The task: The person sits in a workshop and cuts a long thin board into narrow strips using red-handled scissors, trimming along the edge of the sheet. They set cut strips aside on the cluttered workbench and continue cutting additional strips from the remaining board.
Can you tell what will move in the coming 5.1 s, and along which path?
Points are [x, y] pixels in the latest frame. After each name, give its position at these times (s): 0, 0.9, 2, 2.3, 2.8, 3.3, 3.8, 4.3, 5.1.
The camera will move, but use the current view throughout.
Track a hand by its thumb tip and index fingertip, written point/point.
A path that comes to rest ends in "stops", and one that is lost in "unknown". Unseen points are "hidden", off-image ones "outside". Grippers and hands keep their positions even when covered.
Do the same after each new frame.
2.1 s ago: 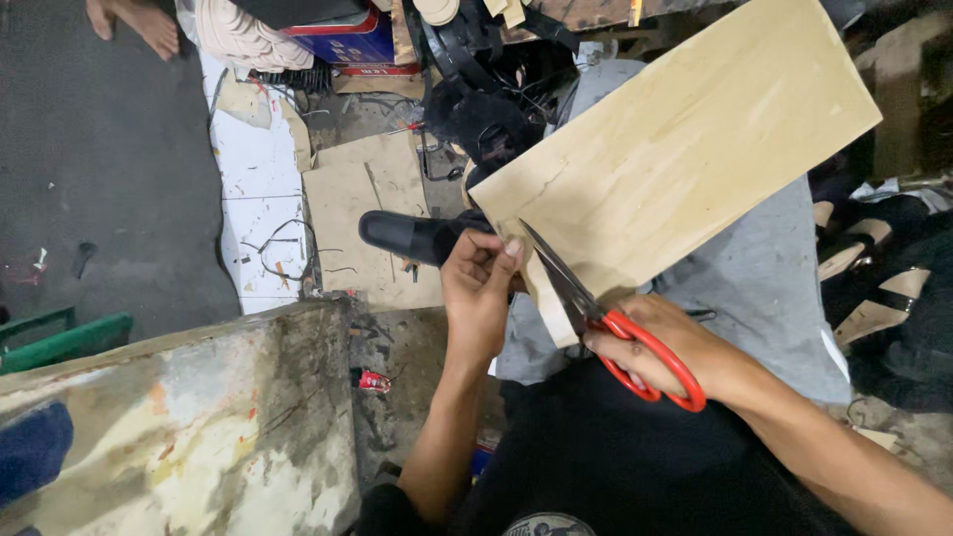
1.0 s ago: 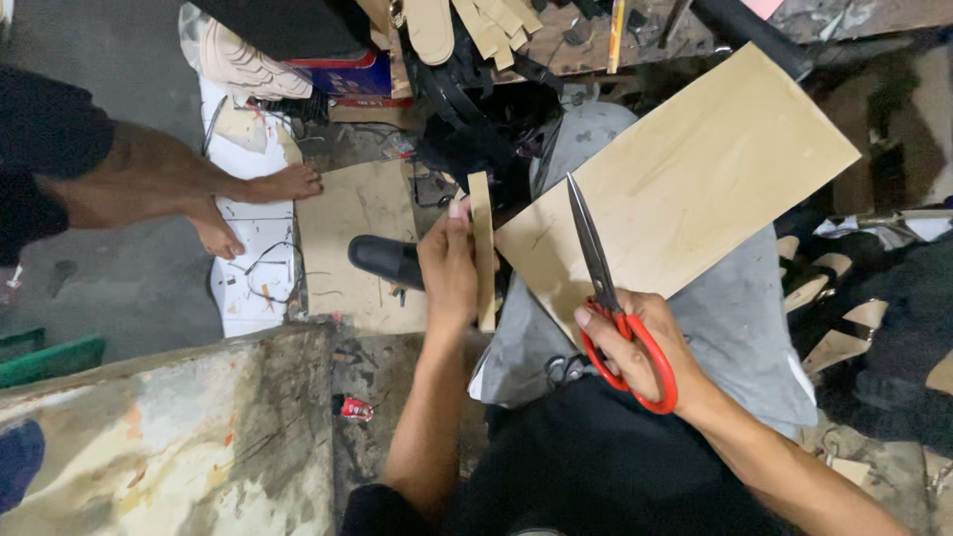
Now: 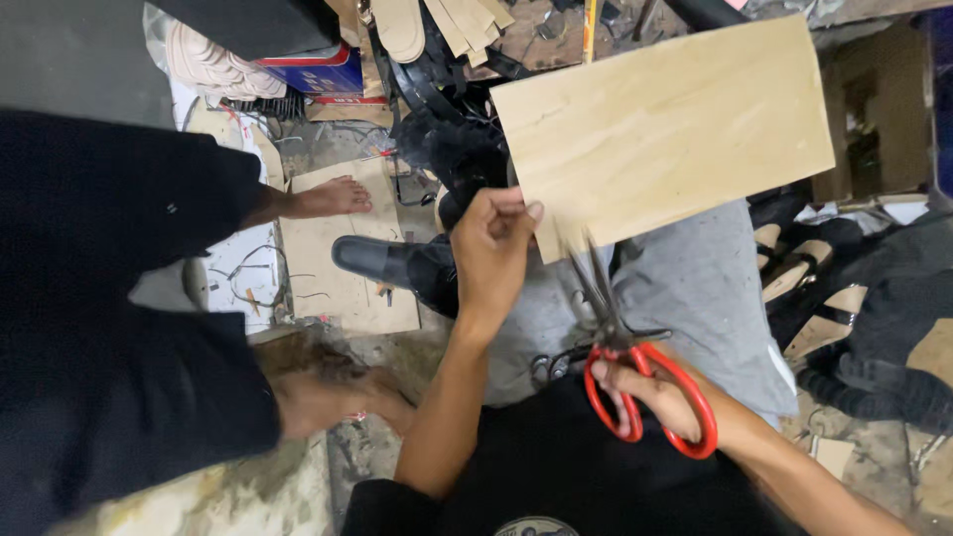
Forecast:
red-handled scissors: [624, 348] [585, 308] [603, 318] [607, 333] [645, 335] [678, 320] [627, 306] [688, 287] [667, 271]
thin beige board: [666, 137] [693, 152] [743, 188] [738, 195] [787, 212] [820, 203] [797, 189] [844, 191] [896, 186]
left hand: [534, 209]/[524, 202] [534, 212]/[528, 204] [551, 256]/[559, 253] [556, 261]/[565, 260] [625, 273]/[621, 265] [661, 243]/[660, 237] [599, 223]/[601, 217] [648, 221]/[640, 217] [645, 209]/[634, 213]
right hand: [599, 362]/[605, 388] [564, 317]/[578, 335] [582, 330]/[586, 330] [587, 343]/[589, 336] [624, 342]/[610, 339] [659, 326]/[656, 325] [609, 315]/[621, 328] [672, 304]/[672, 316] [661, 279]/[644, 268]

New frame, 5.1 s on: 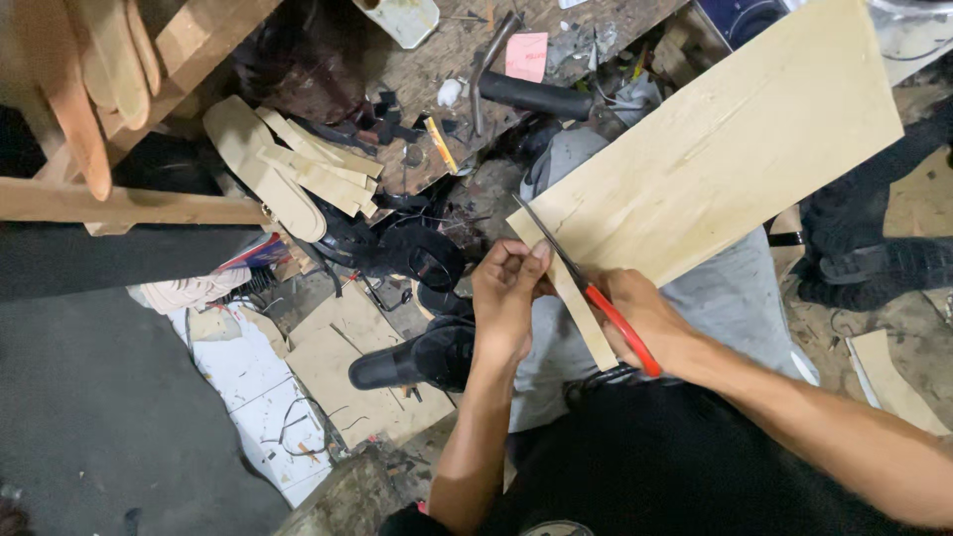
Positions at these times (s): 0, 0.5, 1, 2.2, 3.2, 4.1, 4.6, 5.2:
red-handled scissors: [590, 289] [607, 289] [652, 302] [616, 321] [614, 311] [630, 295] [680, 260] [638, 352]
thin beige board: [715, 149] [706, 150] [690, 158] [678, 156] [703, 182] [704, 184] [722, 176] [644, 142]
narrow beige strip: [564, 289] [331, 170] [327, 167] [327, 167] [327, 167] [327, 167] hidden hidden
narrow beige strip: hidden hidden hidden hidden [580, 296] [418, 227] [346, 156] [346, 156]
left hand: [542, 253]/[538, 258] [282, 170]/[290, 154] [568, 281]/[544, 265] [540, 245]/[535, 236] [566, 266]/[554, 263] [372, 201]/[389, 179] [602, 265]/[602, 242] [528, 218]/[522, 223]
right hand: [587, 300]/[573, 294] [589, 304]/[611, 323] [631, 318]/[643, 332] [592, 328]/[620, 364] [597, 317]/[609, 327] [601, 302]/[621, 326] [649, 269]/[652, 286] [614, 371]/[627, 387]

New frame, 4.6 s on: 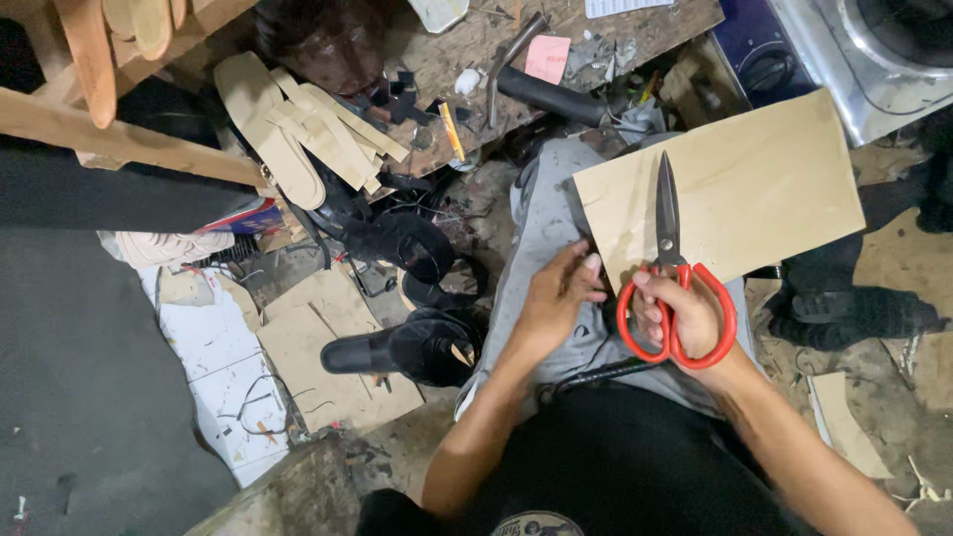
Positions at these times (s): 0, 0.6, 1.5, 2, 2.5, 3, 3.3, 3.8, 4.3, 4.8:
red-handled scissors: [670, 271] [618, 356] [593, 308] [609, 326] [591, 316] [608, 298] [628, 288] [680, 261] [626, 358] [606, 330]
thin beige board: [719, 195] [651, 153] [671, 179] [667, 185] [679, 197] [685, 198] [689, 195] [691, 204] [641, 117] [694, 156]
narrow beige strip: hidden hidden hidden hidden [562, 308] [475, 257] [316, 123] [316, 123] hidden hidden
left hand: [595, 268]/[596, 247] [531, 212]/[524, 216] [553, 259]/[547, 260] [530, 242]/[522, 243] [544, 276]/[535, 281] [452, 235]/[467, 218] [312, 168]/[282, 155] [592, 287]/[570, 240] [512, 210]/[509, 198] [556, 242]/[550, 234]
right hand: [640, 277]/[640, 293] [594, 371]/[604, 389] [568, 317]/[585, 346] [596, 350]/[606, 363] [578, 325]/[576, 328] [580, 301]/[588, 326] [600, 292]/[607, 312] [645, 266]/[649, 290] [596, 368]/[614, 368] [580, 331]/[597, 364]

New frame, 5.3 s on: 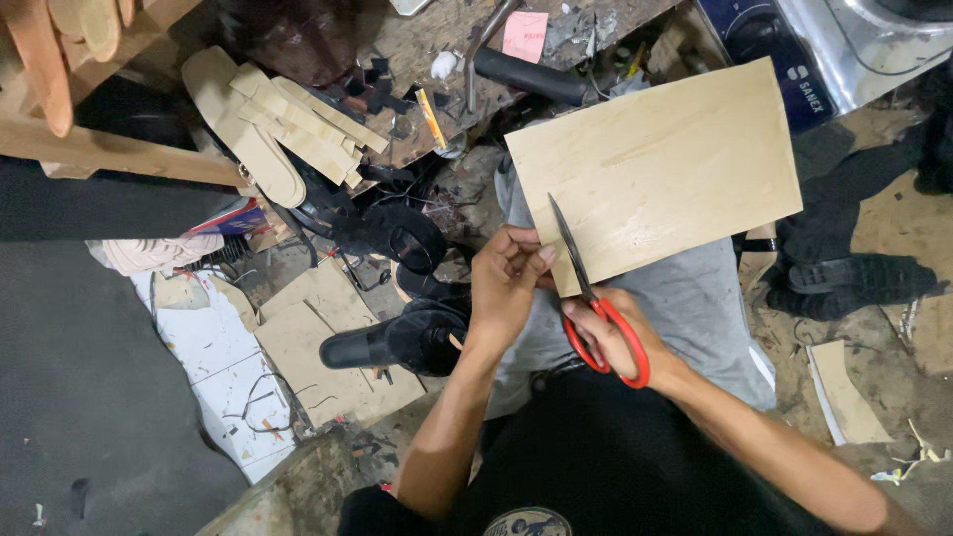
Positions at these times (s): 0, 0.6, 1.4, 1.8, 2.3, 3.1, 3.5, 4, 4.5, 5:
red-handled scissors: [594, 301] [605, 303] [593, 297] [608, 288] [692, 235] [607, 327] [607, 320] [600, 306] stops
thin beige board: [658, 173] [677, 182] [679, 190] [682, 184] [691, 189] [574, 68] [694, 106] [687, 160] [641, 175] [675, 196]
narrow beige strip: hidden [565, 278] [556, 295] [284, 129] [310, 124] stops
left hand: [548, 249]/[545, 241] [539, 246]/[535, 241] [530, 247]/[532, 243] [263, 130]/[245, 119] [585, 269]/[559, 222] [447, 180]/[434, 173] [519, 201]/[508, 190] [546, 229]/[536, 219] [524, 218]/[514, 214] [547, 251]/[534, 240]
right hand: [571, 306]/[586, 334] [595, 321]/[595, 323] [572, 296]/[578, 318] [581, 297]/[602, 319] [655, 238]/[659, 264] [579, 337]/[597, 332] [571, 318]/[578, 299] [578, 314]/[593, 338] [577, 322]/[608, 350] [583, 313]/[591, 325]

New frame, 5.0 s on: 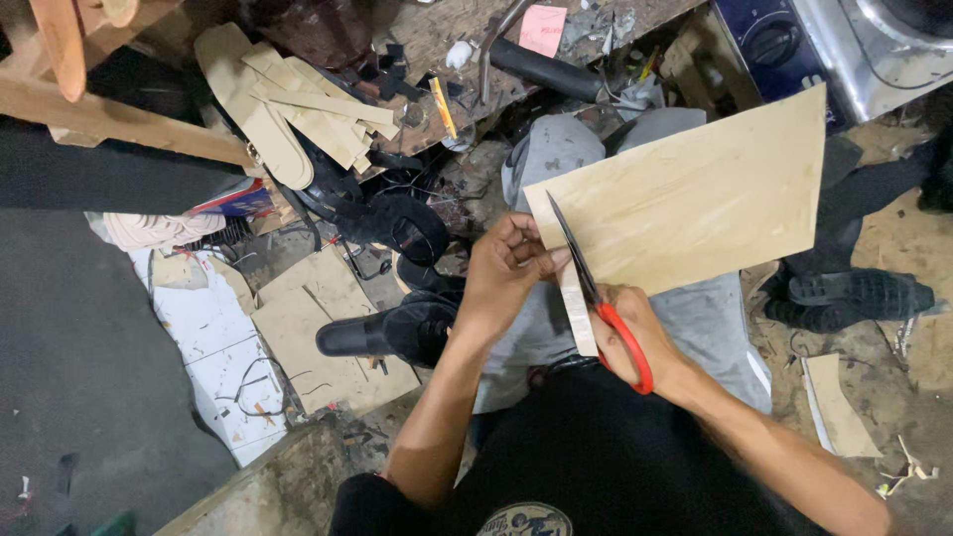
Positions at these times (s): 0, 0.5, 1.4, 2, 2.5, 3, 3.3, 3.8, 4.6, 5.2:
red-handled scissors: [599, 304] [596, 291] [700, 229] [627, 315] [616, 301] [613, 290] [609, 296] [608, 302] [638, 270] [702, 222]
thin beige board: [685, 197] [701, 198] [770, 197] [655, 56] [713, 99] [692, 150] [649, 156] [672, 185] [684, 184] [691, 181]
narrow beige strip: hidden hidden hidden hidden hidden hidden hidden [568, 269] [366, 161] hidden
left hand: [554, 245]/[541, 233] [545, 241]/[544, 243] [611, 222]/[613, 193] [510, 160]/[504, 149] [551, 193]/[545, 183] [577, 228]/[570, 218] [547, 202]/[539, 203] [555, 223]/[547, 219] [331, 133]/[357, 140] [587, 227]/[569, 191]
right hand: [586, 309]/[593, 322] [574, 289]/[581, 313] [666, 224]/[675, 251] [601, 327]/[614, 324] [585, 296]/[610, 320] [589, 290]/[595, 308] [589, 301]/[604, 318] [595, 304]/[603, 316] [605, 271]/[616, 294] [668, 222]/[669, 244]

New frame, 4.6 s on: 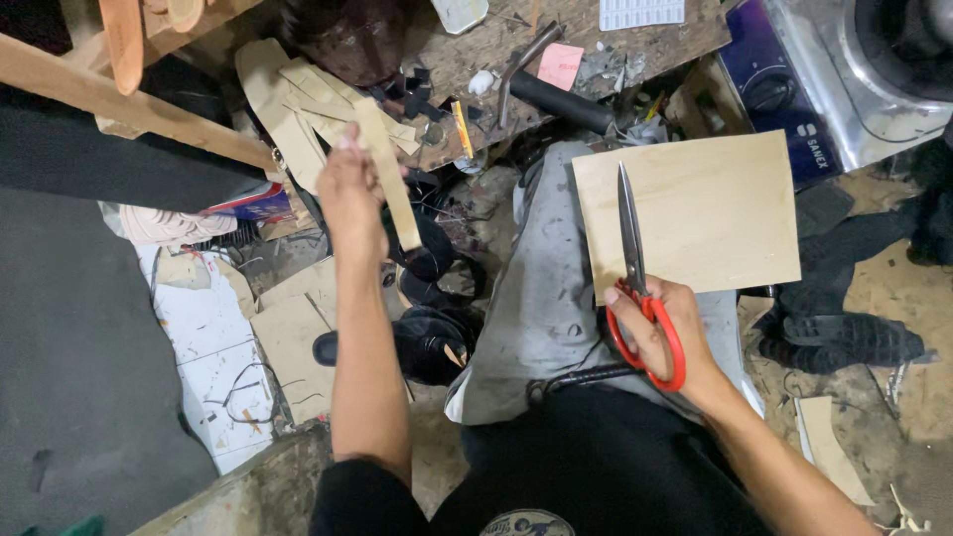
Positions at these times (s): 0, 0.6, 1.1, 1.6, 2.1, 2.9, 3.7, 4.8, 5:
red-handled scissors: [640, 295] [702, 254] [647, 326] [618, 329] [620, 321] [621, 313] [607, 313] [703, 267] [655, 316]
thin beige board: [686, 216] [694, 215] [629, 102] [695, 113] [691, 135] [720, 208] [684, 220] [679, 221] [593, 111]
narrow beige strip: hidden hidden hidden hidden hidden [587, 282] [586, 306] [338, 121] [338, 121]
left hand: [357, 145]/[380, 155] [593, 252]/[576, 216] [524, 196]/[518, 192] [549, 194]/[542, 194] [567, 213]/[560, 215] [578, 242]/[569, 245] [564, 252]/[565, 256] [607, 263]/[606, 247] [525, 202]/[521, 191]
right hand: [609, 293]/[617, 317] [671, 251]/[670, 273] [617, 325]/[632, 341] [583, 328]/[598, 311] [590, 314]/[612, 337] [610, 318]/[615, 324] [588, 310]/[592, 330] [669, 270]/[672, 296] [626, 314]/[641, 332]

